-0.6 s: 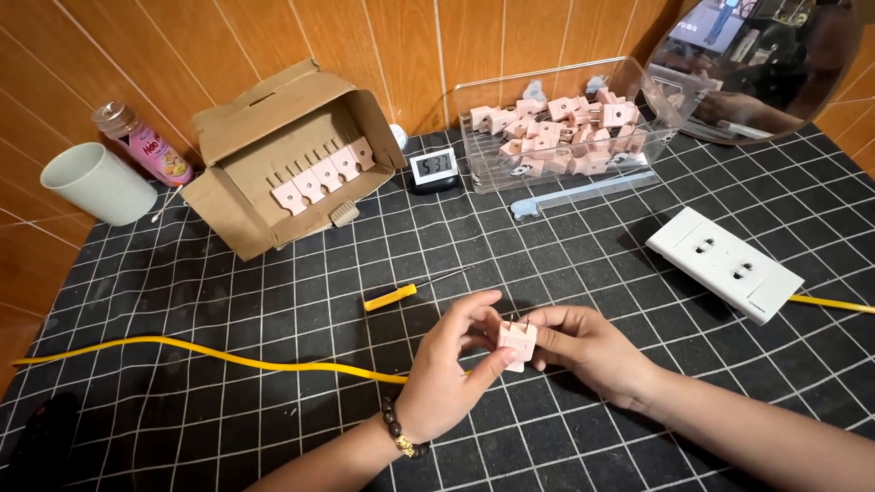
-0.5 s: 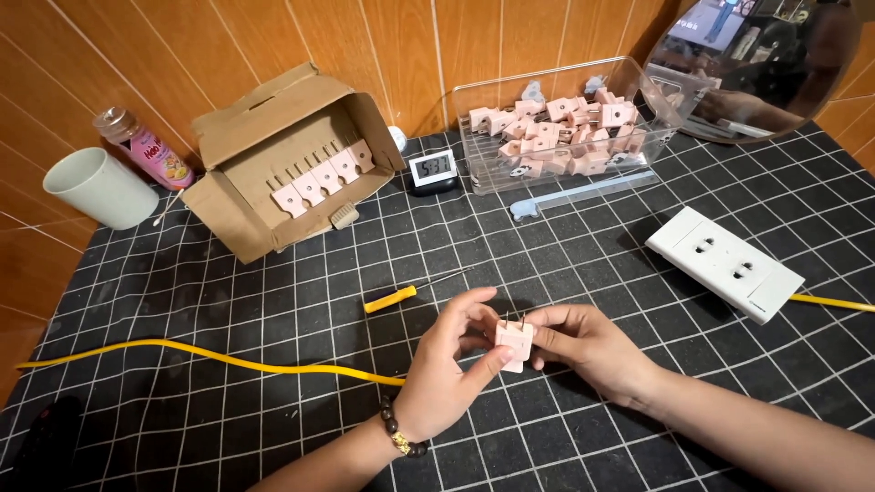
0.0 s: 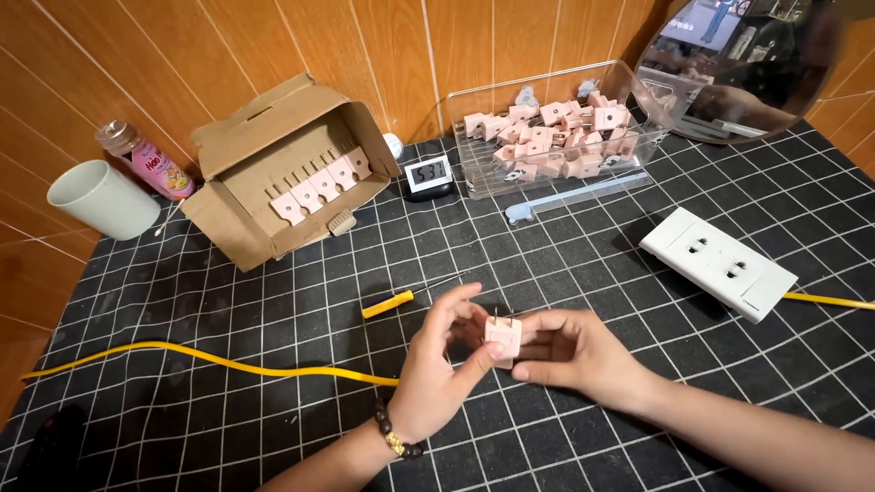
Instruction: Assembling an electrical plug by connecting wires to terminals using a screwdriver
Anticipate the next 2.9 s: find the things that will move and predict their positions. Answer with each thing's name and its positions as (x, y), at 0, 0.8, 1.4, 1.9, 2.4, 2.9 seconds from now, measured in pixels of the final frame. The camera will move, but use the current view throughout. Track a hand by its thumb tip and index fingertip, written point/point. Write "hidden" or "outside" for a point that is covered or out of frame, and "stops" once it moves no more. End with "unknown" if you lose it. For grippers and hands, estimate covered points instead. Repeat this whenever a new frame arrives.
pink electrical plug: (503, 339) (535, 298) (535, 293) stops
yellow and blue screwdriver: (403, 298) (407, 273) (460, 335) (462, 326) (471, 325) (474, 323)
yellow cable: (260, 370) (279, 356) (279, 355) (283, 348) stops
left hand: (501, 347)/(481, 289) (390, 273)/(406, 259) (461, 336)/(464, 324) (456, 324)/(462, 321) (476, 340)/(484, 320) (475, 340)/(470, 328)
right hand: (515, 373)/(501, 340) (525, 314)/(531, 307) (532, 315)/(534, 298) (531, 314)/(537, 298) (532, 310)/(540, 297) (527, 308)/(532, 298)

